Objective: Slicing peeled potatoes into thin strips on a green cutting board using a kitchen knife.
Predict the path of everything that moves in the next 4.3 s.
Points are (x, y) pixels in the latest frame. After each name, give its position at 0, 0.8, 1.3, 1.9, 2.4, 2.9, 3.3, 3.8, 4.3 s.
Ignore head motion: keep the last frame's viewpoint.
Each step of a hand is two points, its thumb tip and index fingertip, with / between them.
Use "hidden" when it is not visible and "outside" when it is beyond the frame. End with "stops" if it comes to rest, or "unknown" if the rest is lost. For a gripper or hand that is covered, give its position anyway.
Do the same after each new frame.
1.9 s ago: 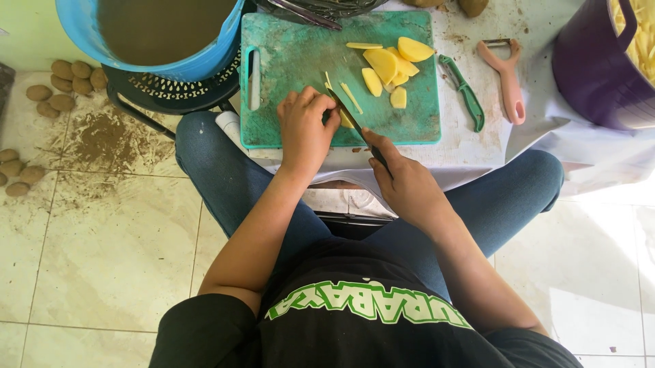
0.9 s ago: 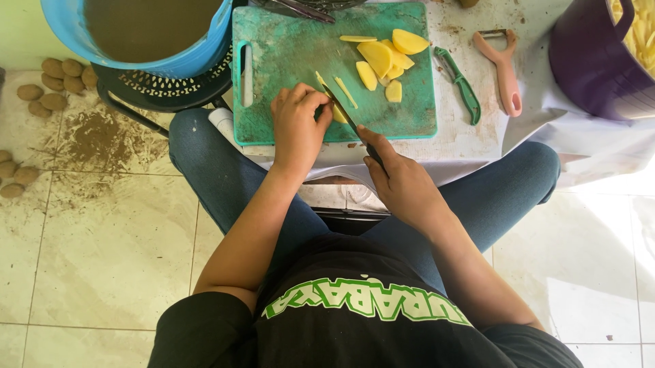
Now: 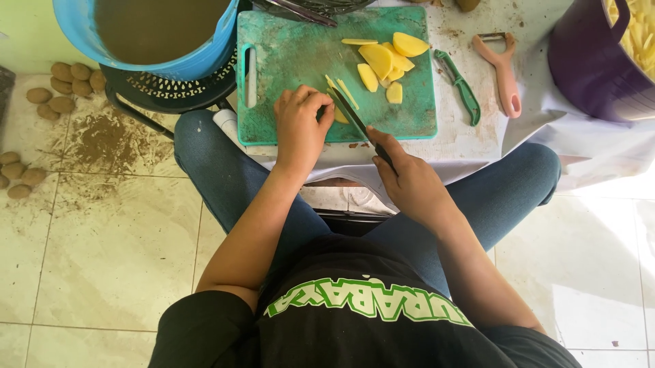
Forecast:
black-handled kitchen knife: (366, 133) (368, 142) (360, 133) (365, 142) (358, 131) (362, 137) (363, 133) (345, 119) (359, 134)
right hand: (377, 159)/(368, 133) (383, 172)/(374, 146) (371, 157)/(362, 131) (381, 175)/(373, 149) (370, 159)/(359, 131) (376, 169)/(365, 141) (374, 158)/(365, 131) (363, 152)/(351, 123) (372, 161)/(361, 134)

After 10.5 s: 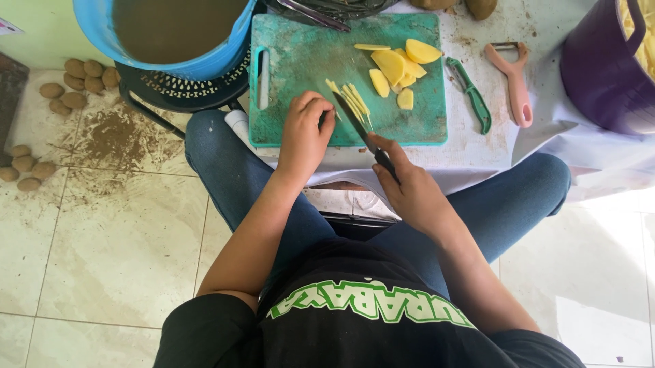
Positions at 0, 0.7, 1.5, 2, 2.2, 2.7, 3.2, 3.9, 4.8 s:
black-handled kitchen knife: (366, 137) (382, 138) (402, 144) (407, 159) (416, 159) (413, 148) (389, 142) (584, 81) (646, 75)
bunch of thin potato strips: (354, 102) (354, 102) (354, 102) (354, 102) (354, 102) (354, 102) (353, 98) (575, 23) outside
left hand: (331, 110)/(331, 116) (371, 153)/(376, 122) (390, 171)/(398, 129) (375, 147)/(373, 112) (372, 139)/(369, 101) (341, 116)/(341, 111) (338, 115)/(343, 109) (337, 115)/(336, 100) (339, 115)/(341, 104)
right hand: (376, 167)/(370, 137) (394, 168)/(386, 144) (421, 179)/(412, 156) (421, 192)/(413, 169) (433, 194)/(423, 167) (437, 161)/(423, 144) (407, 150)/(398, 136) (603, 111)/(604, 83) (649, 111)/outside

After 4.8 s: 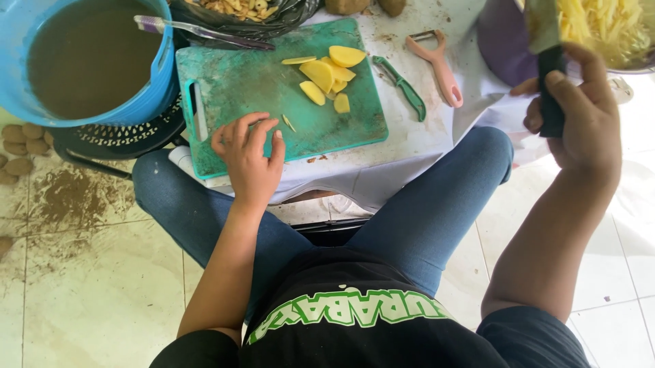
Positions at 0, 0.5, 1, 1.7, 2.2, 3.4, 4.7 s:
black-handled kitchen knife: (547, 46) (356, 149) (340, 145) (616, 67) (611, 140) (353, 124) (309, 134)
thin peeled potato slice: (299, 60) (299, 60) (299, 60) (299, 60) (302, 58) hidden (291, 122)
left hand: (278, 133)/(277, 122) (276, 131)/(276, 129) (273, 131)/(273, 118) (283, 86)/(283, 61) (290, 62)/(288, 61) (287, 125)/(290, 122) (297, 128)/(289, 122)
right hand: (556, 80)/(561, 43) (382, 161)/(364, 142) (366, 156)/(349, 139) (606, 102)/(619, 100) (610, 182)/(626, 149) (368, 165)/(368, 133) (325, 159)/(312, 131)

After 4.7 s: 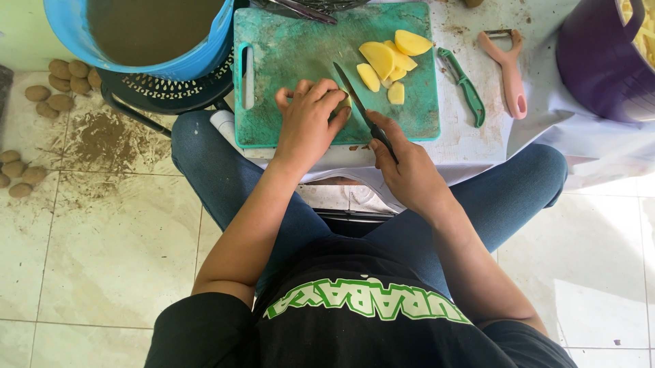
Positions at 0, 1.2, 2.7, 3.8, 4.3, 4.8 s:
black-handled kitchen knife: (365, 114) (355, 106) (366, 127) (357, 114) (363, 127) (368, 125)
right hand: (377, 143)/(368, 113) (371, 139)/(361, 110) (378, 156)/(370, 131) (372, 149)/(363, 124) (376, 155)/(367, 130) (379, 154)/(371, 128)

